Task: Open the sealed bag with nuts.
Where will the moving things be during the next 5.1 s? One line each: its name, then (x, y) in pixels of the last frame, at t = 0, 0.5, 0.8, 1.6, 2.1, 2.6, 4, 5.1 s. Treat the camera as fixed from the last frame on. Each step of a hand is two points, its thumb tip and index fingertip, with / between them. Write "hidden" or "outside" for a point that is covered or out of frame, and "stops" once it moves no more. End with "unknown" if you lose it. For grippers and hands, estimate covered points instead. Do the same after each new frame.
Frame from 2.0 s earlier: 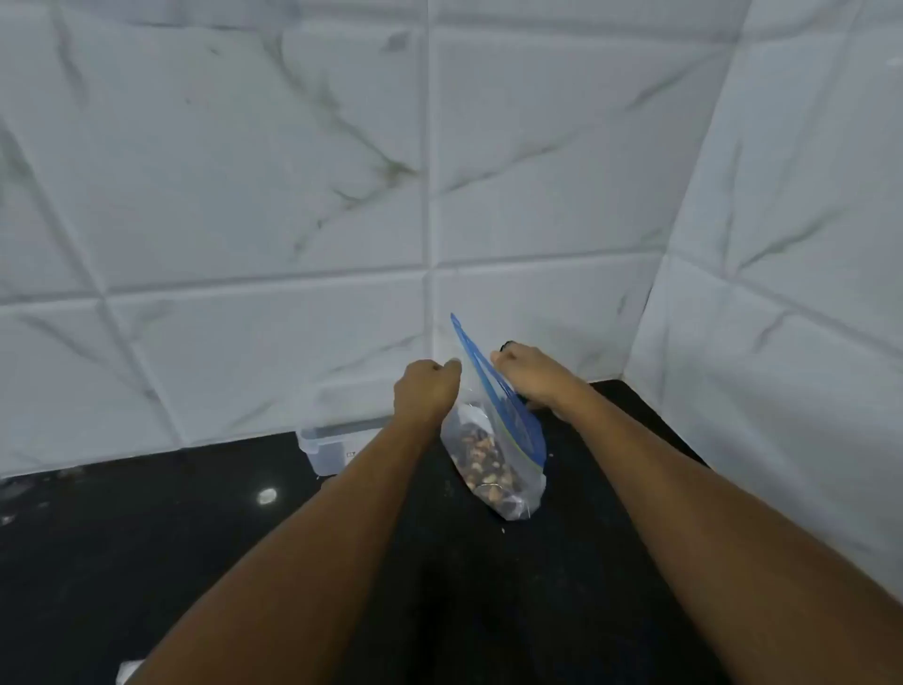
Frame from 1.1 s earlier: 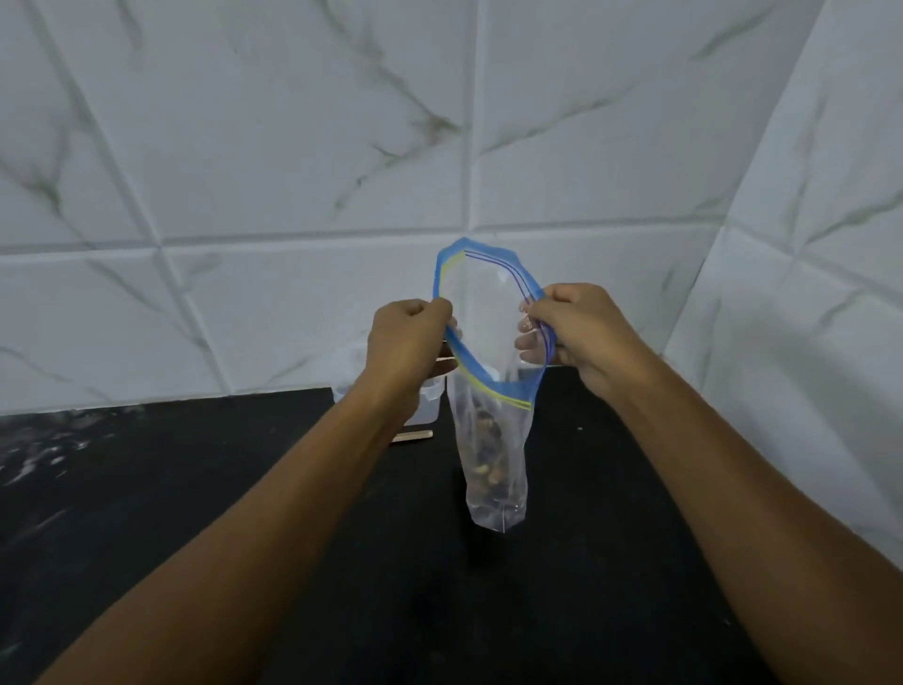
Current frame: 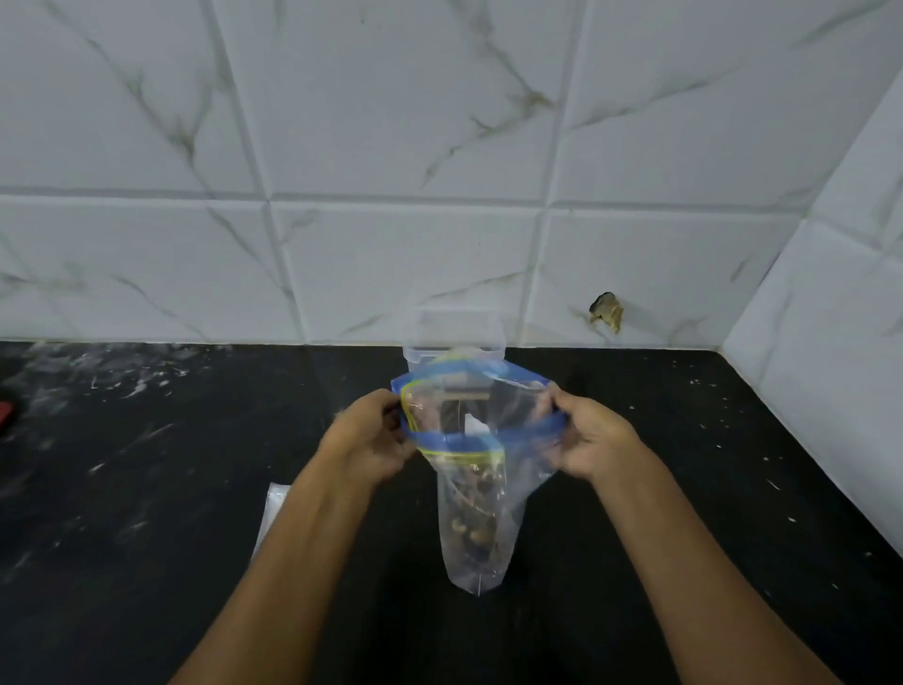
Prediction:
large blue-zip bag of nuts: (476, 473) (478, 497) (474, 504) (479, 499) (476, 460) (475, 478) (469, 490) (478, 483)
left hand: (409, 411)/(418, 402) (428, 407)/(447, 415) (429, 393)/(431, 415) (451, 439)/(415, 511) (395, 412)/(411, 405) (434, 407)/(438, 428) (415, 422)/(402, 430) (420, 434)/(424, 432)
right hand: (544, 391)/(531, 392) (530, 389)/(522, 394) (511, 417)/(503, 409) (490, 405)/(501, 407) (551, 386)/(534, 388) (544, 388)/(544, 371) (553, 443)/(541, 433) (545, 430)/(517, 436)

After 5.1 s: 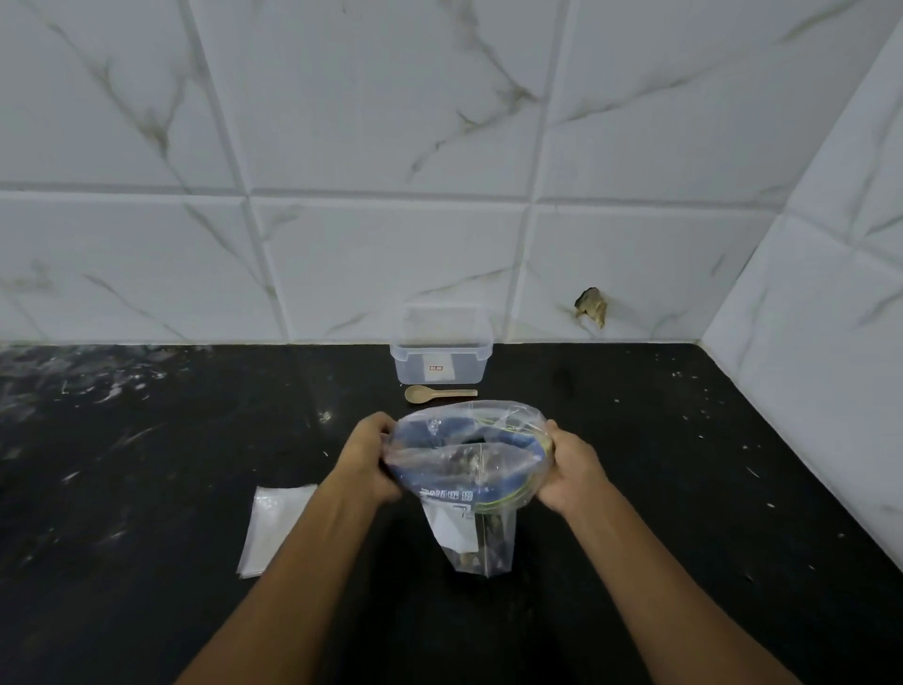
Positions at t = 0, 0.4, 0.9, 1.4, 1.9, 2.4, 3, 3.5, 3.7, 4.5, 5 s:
large blue-zip bag of nuts: (470, 480) (473, 500) (470, 474) (467, 470) (462, 506) (484, 474) (473, 498) (462, 514) (464, 510) (476, 485) (472, 479)
left hand: (411, 432)/(415, 430) (416, 445)/(402, 488) (450, 440)/(446, 454) (411, 438)/(426, 438) (439, 462)/(415, 519) (423, 444)/(435, 447) (436, 445)/(442, 457) (451, 426)/(449, 453) (447, 412)/(447, 431) (424, 472)/(429, 479) (421, 439)/(428, 451)
right hand: (535, 425)/(507, 432) (501, 415)/(506, 378) (488, 394)/(478, 420) (534, 426)/(520, 436) (459, 461)/(454, 451) (520, 422)/(510, 435) (481, 443)/(490, 424) (484, 423)/(475, 452) (511, 420)/(492, 423) (522, 445)/(512, 448) (545, 458)/(534, 466)

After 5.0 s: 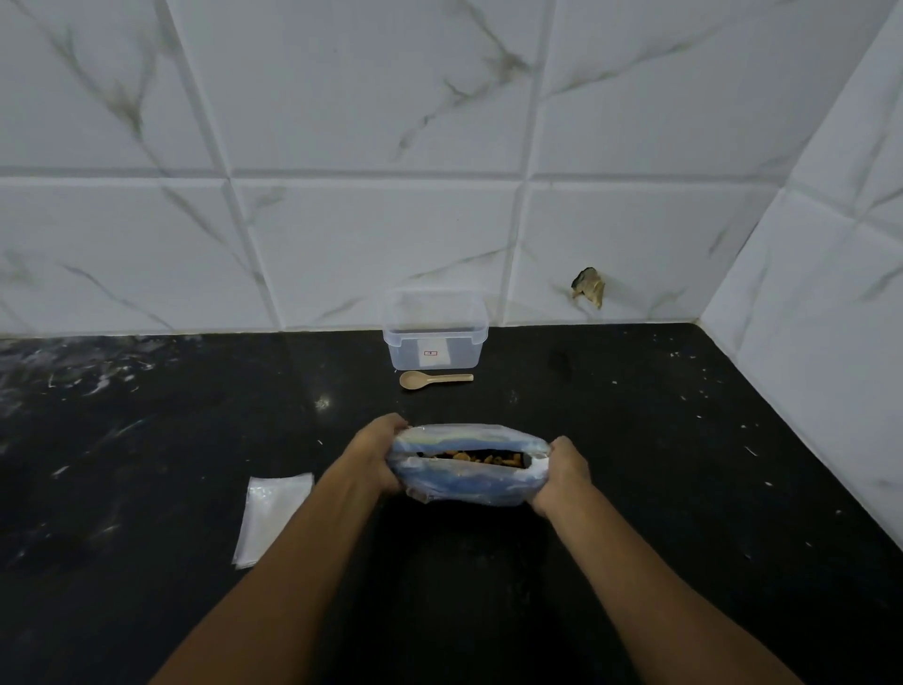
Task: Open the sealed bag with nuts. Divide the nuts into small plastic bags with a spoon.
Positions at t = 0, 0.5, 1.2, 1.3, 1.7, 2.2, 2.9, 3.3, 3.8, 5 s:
small clear plastic bag: hidden hidden hidden hidden hidden hidden (277, 514) (271, 499) (340, 449) (424, 438)
left hand: (415, 426)/(423, 438) (444, 435)/(451, 421) (446, 504)/(440, 457) (448, 503)/(442, 456) (432, 455)/(437, 453) (252, 479)/(261, 478) (232, 537)/(253, 528) (244, 469)/(249, 492) (333, 422)/(335, 437) (419, 425)/(409, 407)
right hand: (542, 442)/(531, 450) (508, 427)/(496, 422) (480, 505)/(483, 454) (482, 503)/(484, 453) (494, 453)/(487, 455) (341, 484)/(334, 489) (285, 531)/(298, 529) (284, 513)/(292, 511) (355, 468)/(355, 465) (437, 413)/(440, 425)

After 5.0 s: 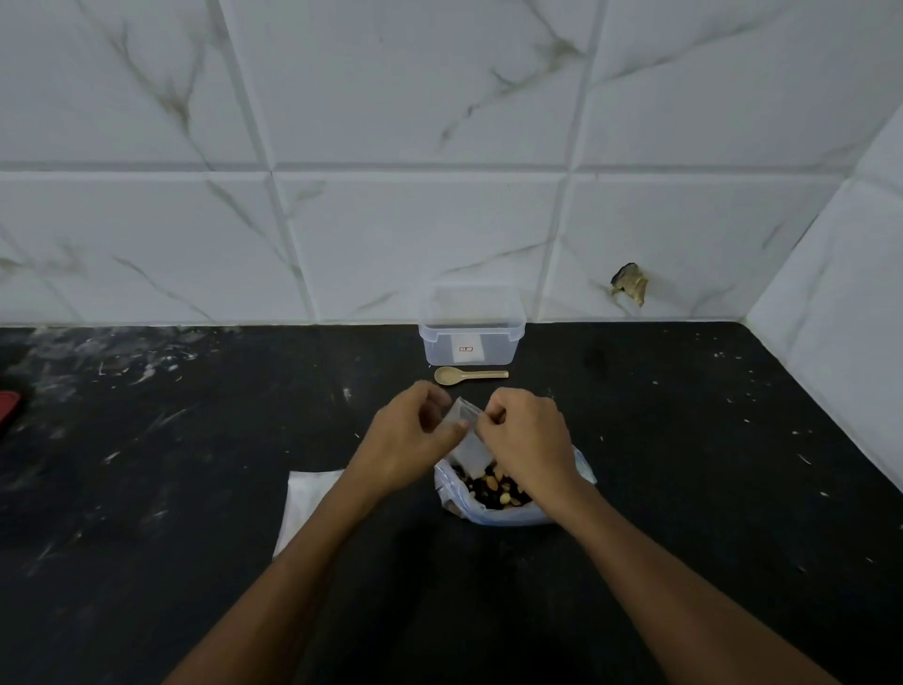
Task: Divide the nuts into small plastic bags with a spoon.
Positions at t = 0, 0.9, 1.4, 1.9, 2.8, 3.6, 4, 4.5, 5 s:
small wooden spoon: (468, 376) (464, 374) (466, 380) (470, 385) (544, 460) (520, 472) (535, 443) (499, 427) (549, 446)
small clear plastic bag: (468, 436) (438, 421) (425, 411) (431, 397) (454, 476) (463, 480) (458, 454) (487, 437) (463, 445)
left hand: (465, 423)/(454, 404) (466, 442)/(442, 394) (454, 435)/(429, 382) (463, 424)/(436, 366) (483, 501)/(466, 439) (491, 505)/(473, 443) (486, 477)/(464, 424) (522, 453)/(485, 414) (492, 467)/(468, 421)
right hand: (482, 412)/(485, 424) (492, 367)/(483, 376) (484, 370)/(481, 379) (491, 376)/(496, 387) (558, 464)/(550, 454) (534, 466)/(525, 467) (566, 445)/(556, 449) (519, 463)/(513, 449) (561, 442)/(555, 443)

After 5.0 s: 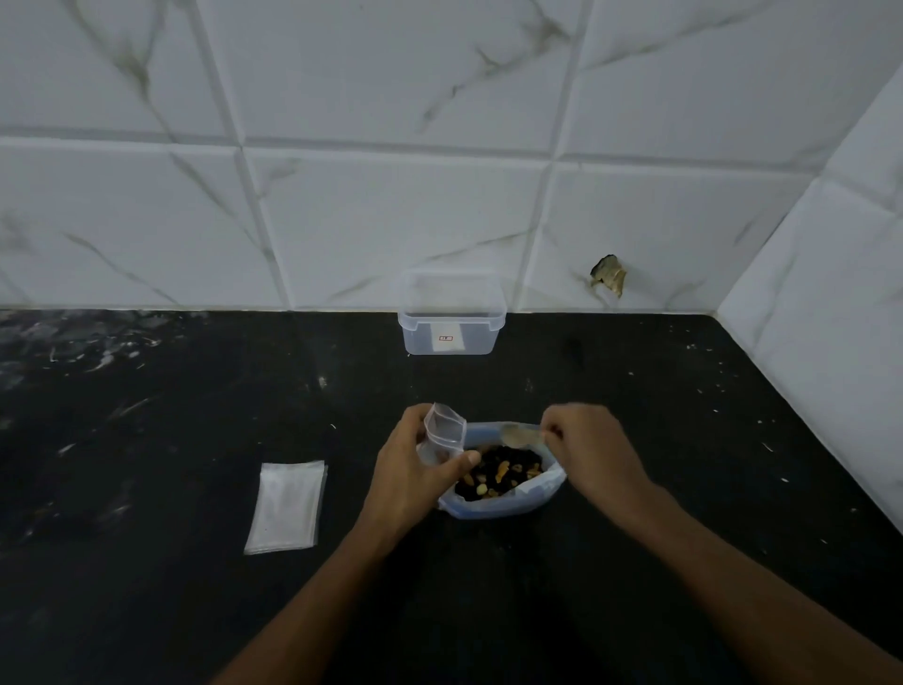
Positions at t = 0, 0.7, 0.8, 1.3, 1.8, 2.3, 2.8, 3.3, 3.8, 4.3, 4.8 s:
small wooden spoon: (528, 436) (499, 463) (507, 463) (496, 472) (514, 399) (478, 406) (529, 447) (507, 475) (517, 464) (511, 398) (483, 406)
small clear plastic bag: (443, 436) (447, 444) (444, 444) (439, 445) (459, 426) (466, 416) (443, 437) (447, 442) (442, 439) (469, 415) (470, 417)
left hand: (472, 457)/(449, 411) (478, 460)/(455, 419) (474, 459)/(450, 418) (471, 461)/(450, 419) (490, 449)/(457, 403) (495, 432)/(463, 395) (472, 459)/(449, 415) (475, 463)/(455, 422) (469, 460)/(450, 418) (498, 433)/(468, 392) (498, 434)/(471, 396)
right hand: (541, 432)/(535, 433) (512, 466)/(506, 454) (522, 470)/(520, 454) (514, 468)/(503, 469) (548, 400)/(534, 404) (500, 461)/(500, 449) (538, 452)/(532, 438) (518, 470)/(509, 469) (532, 463)/(524, 463) (537, 396)/(525, 400) (512, 463)/(507, 450)

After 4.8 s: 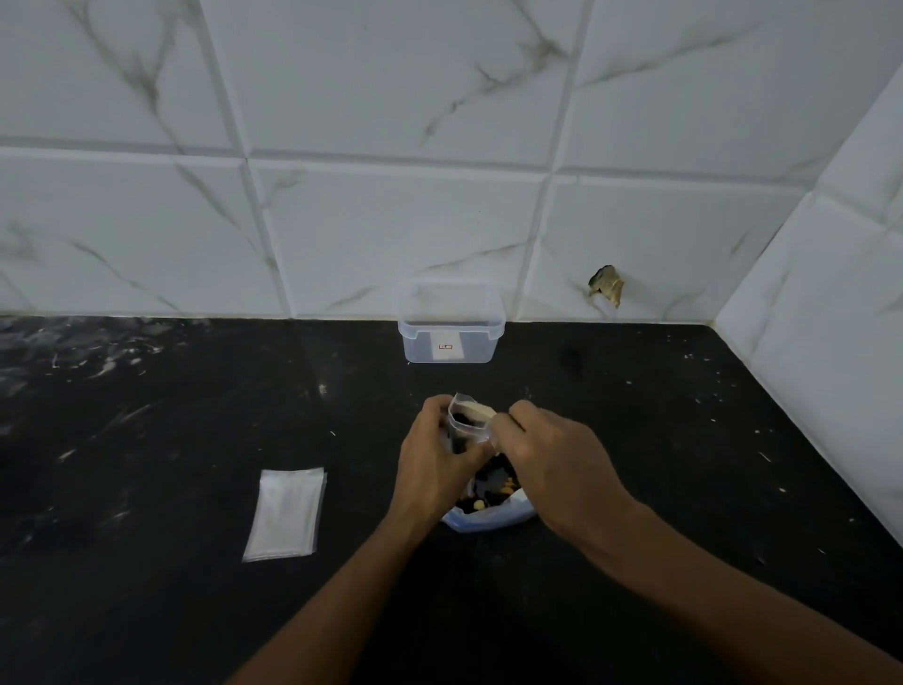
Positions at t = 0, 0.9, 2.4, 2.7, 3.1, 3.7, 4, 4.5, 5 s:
small wooden spoon: (481, 414) (492, 475) (487, 408) (523, 420) (510, 479) (519, 478) stops
small clear plastic bag: (468, 425) (439, 440) (463, 426) (441, 420) (447, 421) (465, 408) (471, 427) (479, 430) (479, 433)
left hand: (496, 441)/(470, 403) (466, 457)/(449, 422) (494, 443)/(467, 402) (475, 432)/(445, 396) (481, 437)/(450, 399) (492, 431)/(464, 382) (454, 406)/(462, 400) (456, 405)/(460, 401) (474, 403)/(479, 407)
right hand: (510, 470)/(505, 458) (507, 466)/(496, 473) (506, 408)/(498, 399) (550, 410)/(541, 418) (520, 476)/(521, 471) (473, 415)/(469, 405) (490, 409)/(482, 407) (497, 408)/(492, 406) (487, 410)/(483, 411)

